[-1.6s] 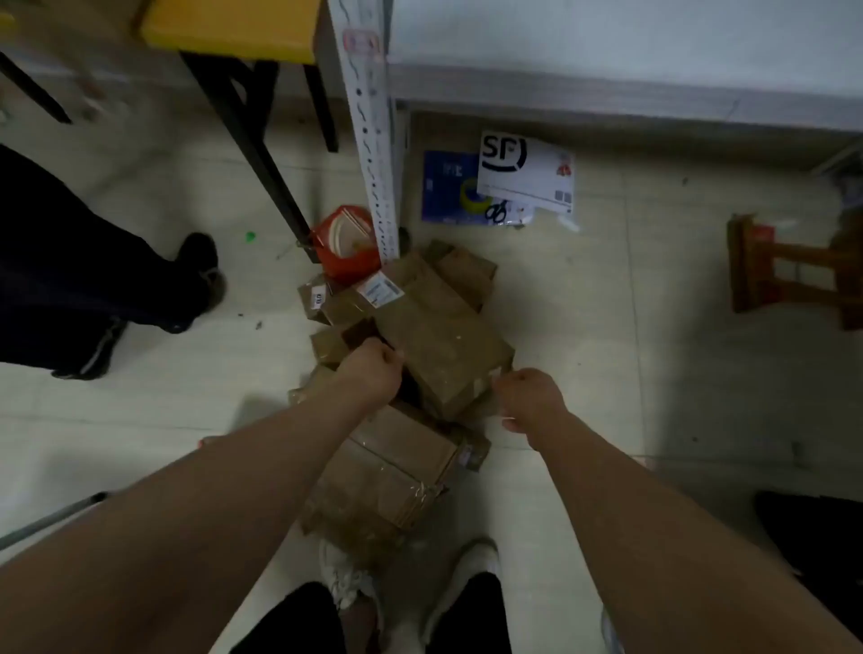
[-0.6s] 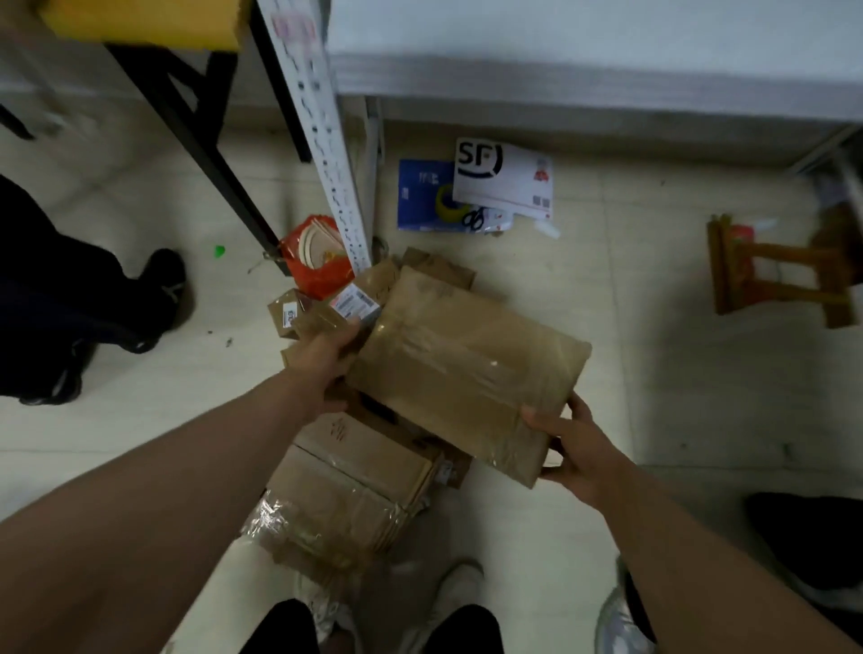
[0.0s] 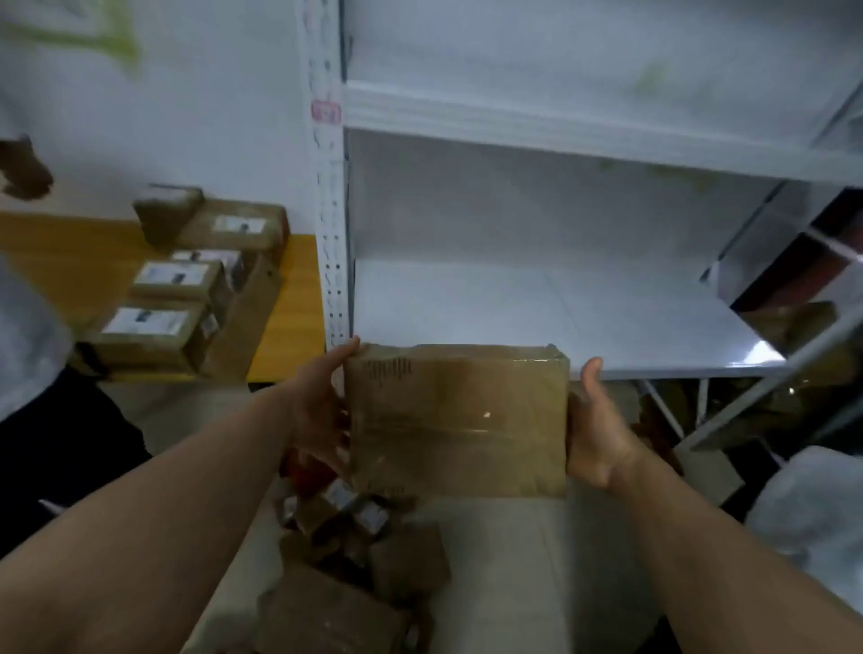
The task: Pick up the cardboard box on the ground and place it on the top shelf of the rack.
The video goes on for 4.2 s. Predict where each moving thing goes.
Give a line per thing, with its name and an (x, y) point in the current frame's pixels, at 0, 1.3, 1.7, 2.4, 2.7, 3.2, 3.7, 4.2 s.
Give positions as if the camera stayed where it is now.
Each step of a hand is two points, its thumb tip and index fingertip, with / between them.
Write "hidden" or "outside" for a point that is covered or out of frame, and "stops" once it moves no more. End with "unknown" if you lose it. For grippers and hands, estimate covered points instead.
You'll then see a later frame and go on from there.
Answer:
tape-wrapped cardboard box marked 2-1-2: (457, 421) (499, 191) (522, 208) outside hidden hidden outside outside
left hand: (371, 342)/(366, 420) (373, 132)/(387, 99) (430, 102)/(425, 123) outside unknown
right hand: (585, 354)/(516, 380) (668, 120)/(683, 61) (668, 169)/(657, 183) outside unknown

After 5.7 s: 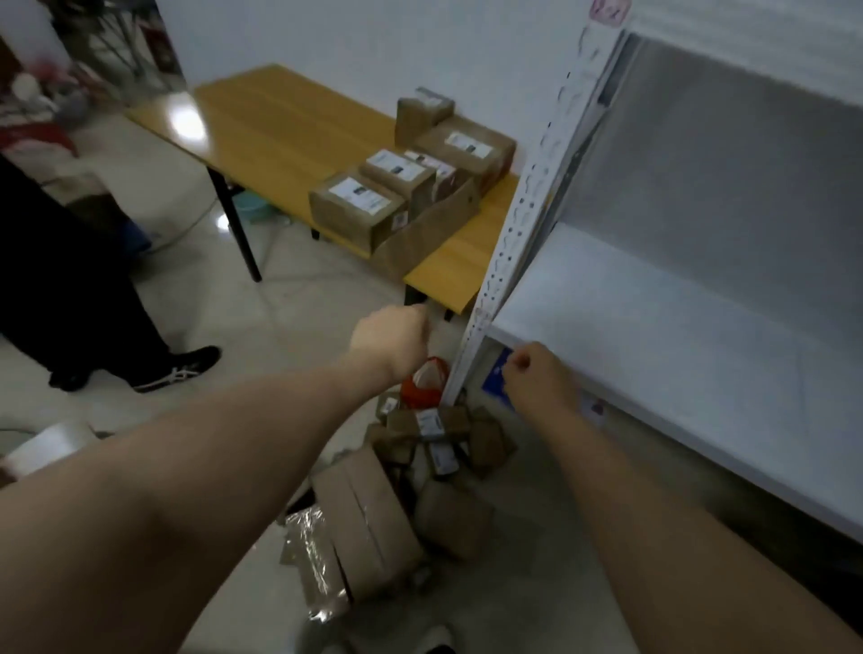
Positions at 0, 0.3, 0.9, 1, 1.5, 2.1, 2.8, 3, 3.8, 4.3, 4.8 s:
cardboard box with orange tape marked 2-1-1: (367, 521) (367, 521) (369, 519) (369, 520) (415, 474) (529, 254) hidden hidden hidden hidden hidden
left hand: (424, 325)/(418, 335) (373, 432)/(370, 438) (364, 461)/(350, 449) (365, 463)/(347, 451) (350, 392)/(355, 433) (336, 218)/(388, 172) outside unknown
right hand: (512, 363)/(508, 371) (450, 473)/(448, 485) (421, 526)/(415, 550) (419, 529)/(411, 550) (498, 480)/(499, 502) (791, 321)/(750, 334) unknown

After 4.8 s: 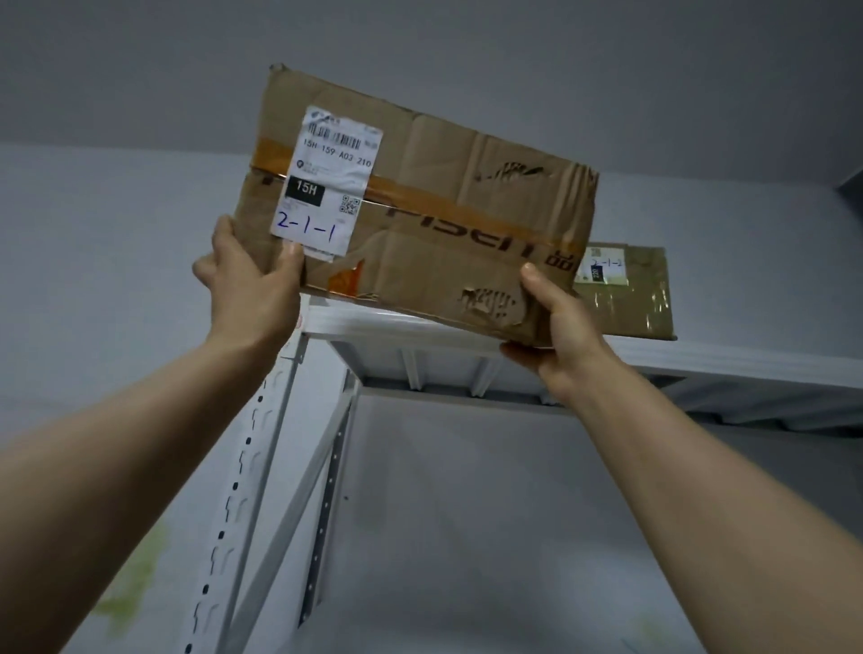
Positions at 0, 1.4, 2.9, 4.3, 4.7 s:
tape-wrapped cardboard box marked 2-1-2: (620, 290) (620, 290) (604, 298) stops
cardboard box with orange tape marked 2-1-1: (415, 209) (436, 264) (414, 274) stops
left hand: (292, 240)/(238, 218) (358, 338)/(356, 274) (475, 355)/(493, 294) (549, 326)/(529, 316) (552, 336)/(526, 321)
right hand: (519, 272)/(521, 281) (519, 310)/(522, 297) (525, 316)/(525, 304) (641, 330)/(654, 319) (636, 327)/(651, 314)

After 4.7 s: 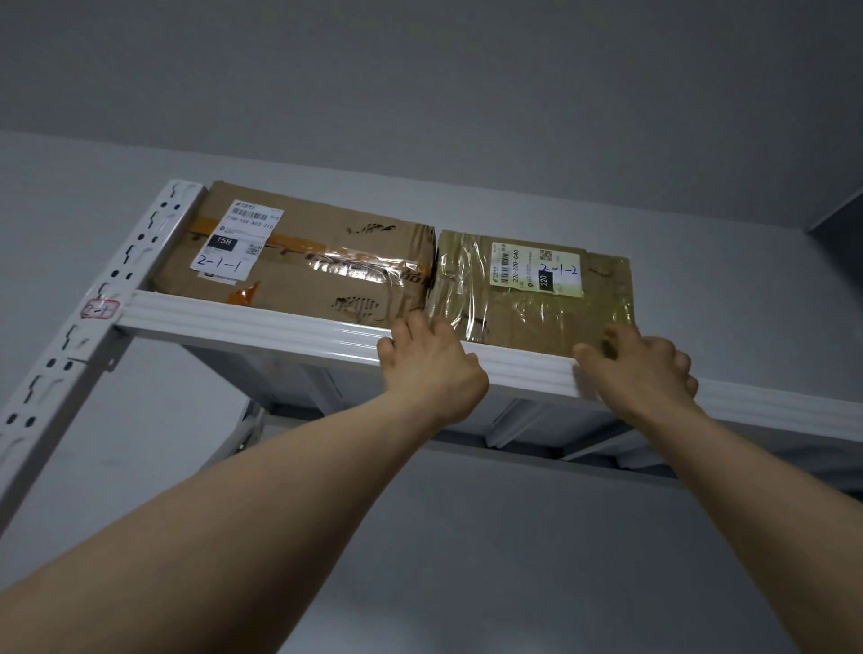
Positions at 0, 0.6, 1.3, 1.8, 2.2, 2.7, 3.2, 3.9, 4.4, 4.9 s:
left hand: (466, 350)/(438, 330) (315, 355)/(315, 360) unknown
right hand: (583, 344)/(606, 330) (371, 367)/(368, 384) unknown

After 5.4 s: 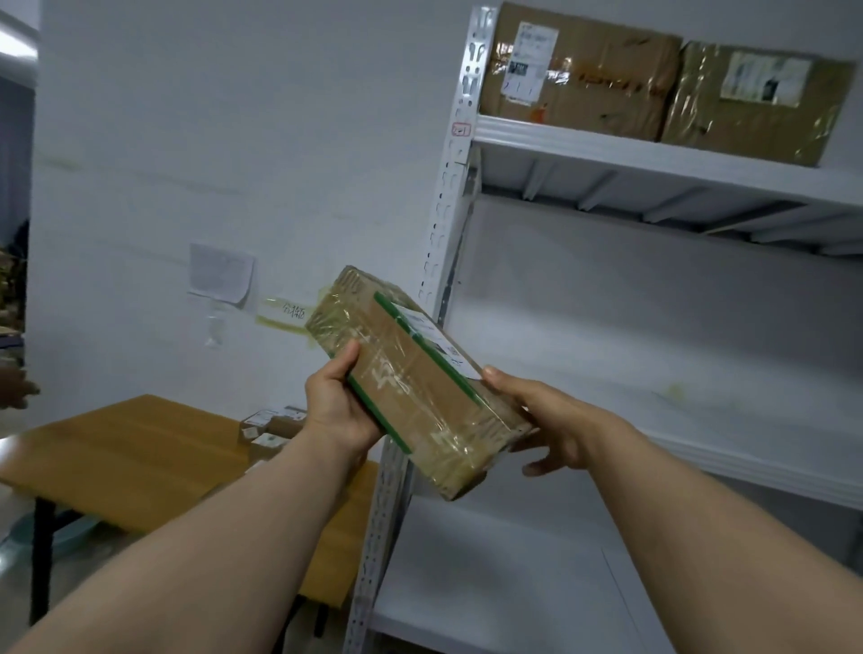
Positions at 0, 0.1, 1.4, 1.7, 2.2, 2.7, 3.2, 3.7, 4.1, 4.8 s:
green-printed cardboard box marked 2-1-4: (418, 382) (418, 375) (485, 333) (494, 316) (636, 263) (852, 179) outside outside outside outside
left hand: (367, 345)/(393, 343) (366, 339)/(393, 338) (400, 365)/(429, 327) (412, 325)/(412, 316) (541, 301)/(505, 249) (737, 215)/(698, 153) outside outside outside outside
right hand: (481, 372)/(481, 414) (494, 370)/(482, 420) (542, 315)/(589, 308) (557, 319)/(594, 318) (710, 282)/(761, 298) outside outside outside outside outside

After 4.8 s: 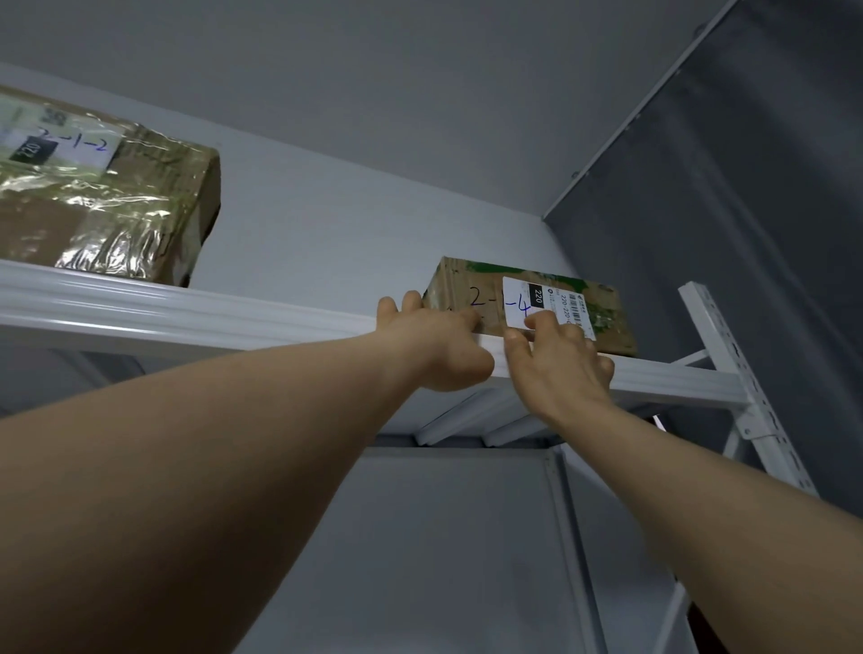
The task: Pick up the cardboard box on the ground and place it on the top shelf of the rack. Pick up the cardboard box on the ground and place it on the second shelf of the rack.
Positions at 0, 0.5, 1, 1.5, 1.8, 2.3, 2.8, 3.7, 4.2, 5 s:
green-printed cardboard box marked 2-1-4: (529, 305) (515, 301) (422, 242) hidden hidden hidden hidden hidden hidden hidden
left hand: (471, 354)/(482, 325) (408, 305)/(401, 261) outside unknown
right hand: (517, 326)/(528, 323) (420, 308)/(435, 304) (112, 241)/(125, 282) unknown

